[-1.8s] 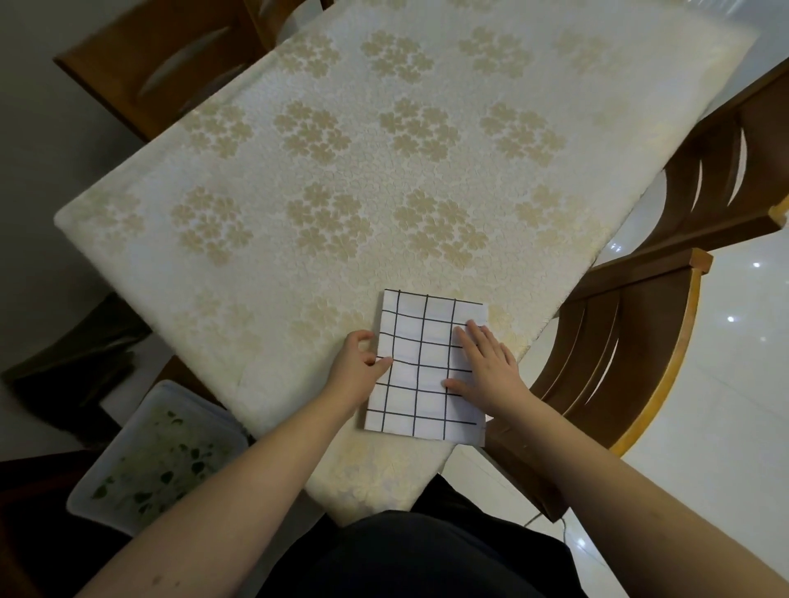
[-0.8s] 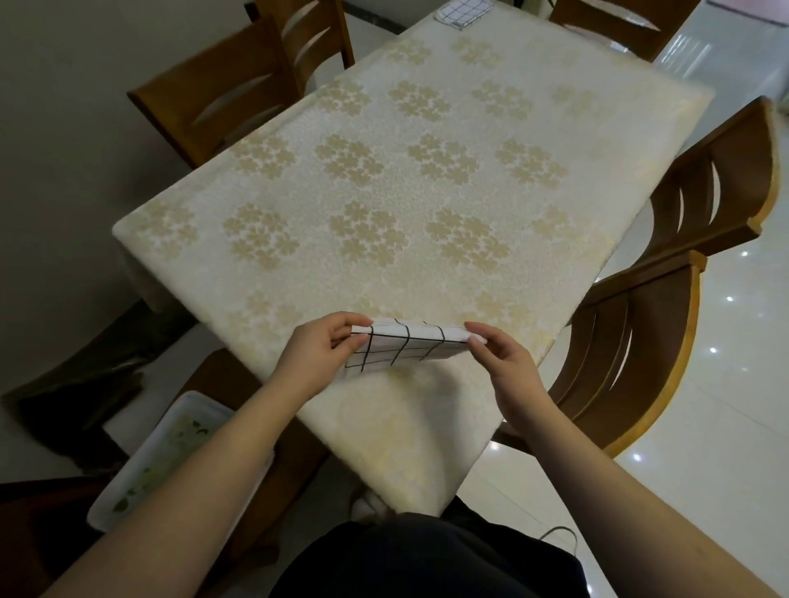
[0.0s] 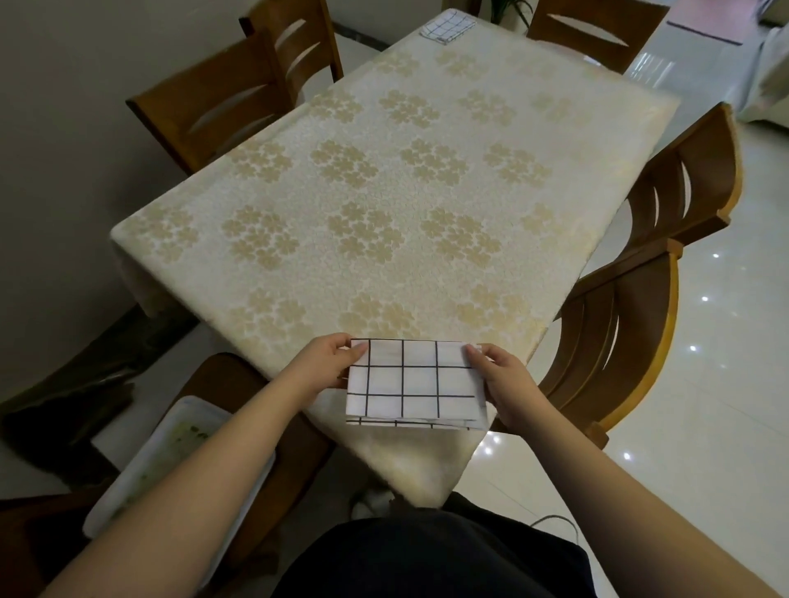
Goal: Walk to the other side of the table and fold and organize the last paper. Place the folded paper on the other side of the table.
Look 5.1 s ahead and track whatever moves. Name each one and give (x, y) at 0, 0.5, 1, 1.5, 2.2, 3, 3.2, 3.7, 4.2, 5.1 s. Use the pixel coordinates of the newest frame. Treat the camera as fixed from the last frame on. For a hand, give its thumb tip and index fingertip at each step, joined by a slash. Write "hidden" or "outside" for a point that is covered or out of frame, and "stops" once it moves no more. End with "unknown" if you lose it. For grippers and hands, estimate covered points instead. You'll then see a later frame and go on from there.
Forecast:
white grid-patterned paper: (415, 382) (414, 381) (421, 385) (433, 372) (553, 473) outside outside outside outside outside
left hand: (365, 346)/(370, 353) (366, 346)/(373, 354) (381, 392)/(378, 380) (387, 374)/(381, 361) (480, 456)/(474, 447) outside outside outside outside outside
right hand: (464, 346)/(459, 359) (452, 361)/(457, 374) (454, 365)/(454, 365) (470, 354)/(463, 358) (619, 484)/(606, 471) outside outside outside outside outside

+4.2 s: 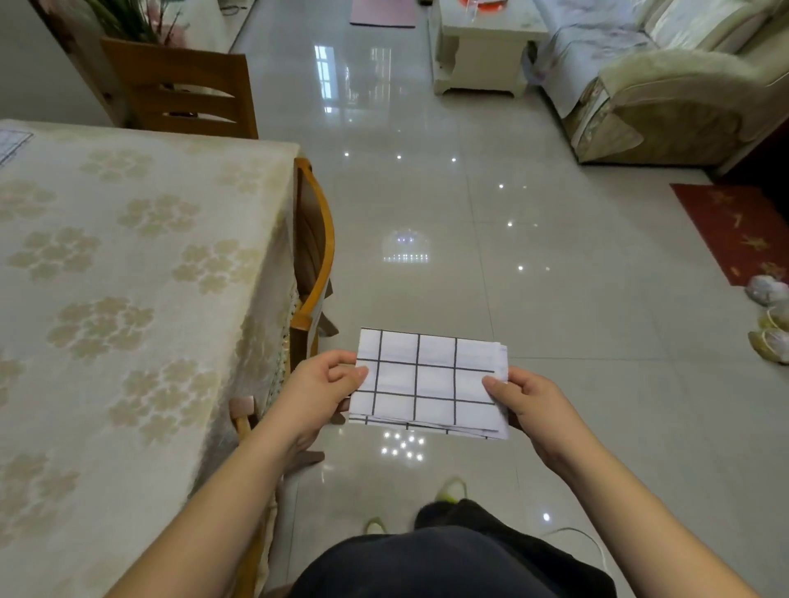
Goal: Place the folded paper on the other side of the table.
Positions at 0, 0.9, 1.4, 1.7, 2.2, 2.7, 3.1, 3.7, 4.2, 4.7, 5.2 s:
white grid-patterned paper: (429, 383) (446, 160) (392, 93) (381, 74) (374, 24) (306, 3) outside outside outside outside outside
left hand: (369, 366)/(364, 359) (395, 173)/(395, 180) (352, 110)/(355, 115) (344, 89)/(345, 99) (341, 48)/(341, 56) (278, 21)/(280, 26) (231, 9)/(236, 12) outside outside outside outside
right hand: (487, 378)/(475, 376) (477, 166)/(468, 171) (423, 102)/(418, 110) (407, 82)/(402, 88) (392, 28)/(388, 36) (326, 7)/(322, 15) outside outside outside outside outside

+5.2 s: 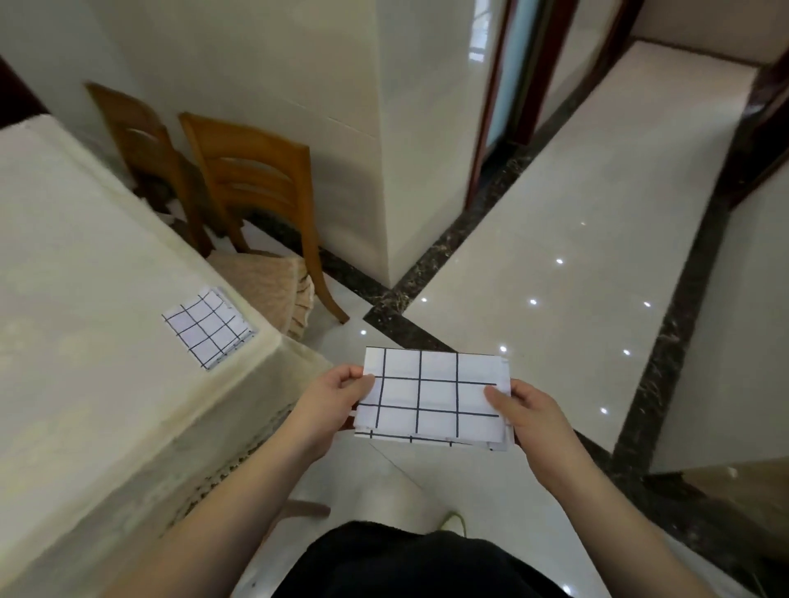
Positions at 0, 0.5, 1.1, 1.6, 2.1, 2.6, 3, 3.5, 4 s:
white grid-patterned paper: (434, 398) (348, 311) (247, 267) (208, 273) (199, 306) (196, 311) (189, 305) stops
left hand: (374, 376)/(377, 384) (297, 327)/(303, 329) (216, 304)/(213, 307) (213, 326)/(220, 327) (223, 350)/(227, 353) (210, 355)/(225, 362) (209, 334)/(189, 358) (231, 337)/(197, 377) (231, 334)/(190, 375)
right hand: (487, 390)/(480, 382) (387, 296)/(383, 293) (279, 249)/(276, 250) (208, 259)/(207, 266) (185, 301)/(182, 305) (187, 307)/(177, 307) (184, 326)/(170, 340) (201, 325)/(167, 325) (196, 324)/(163, 321)

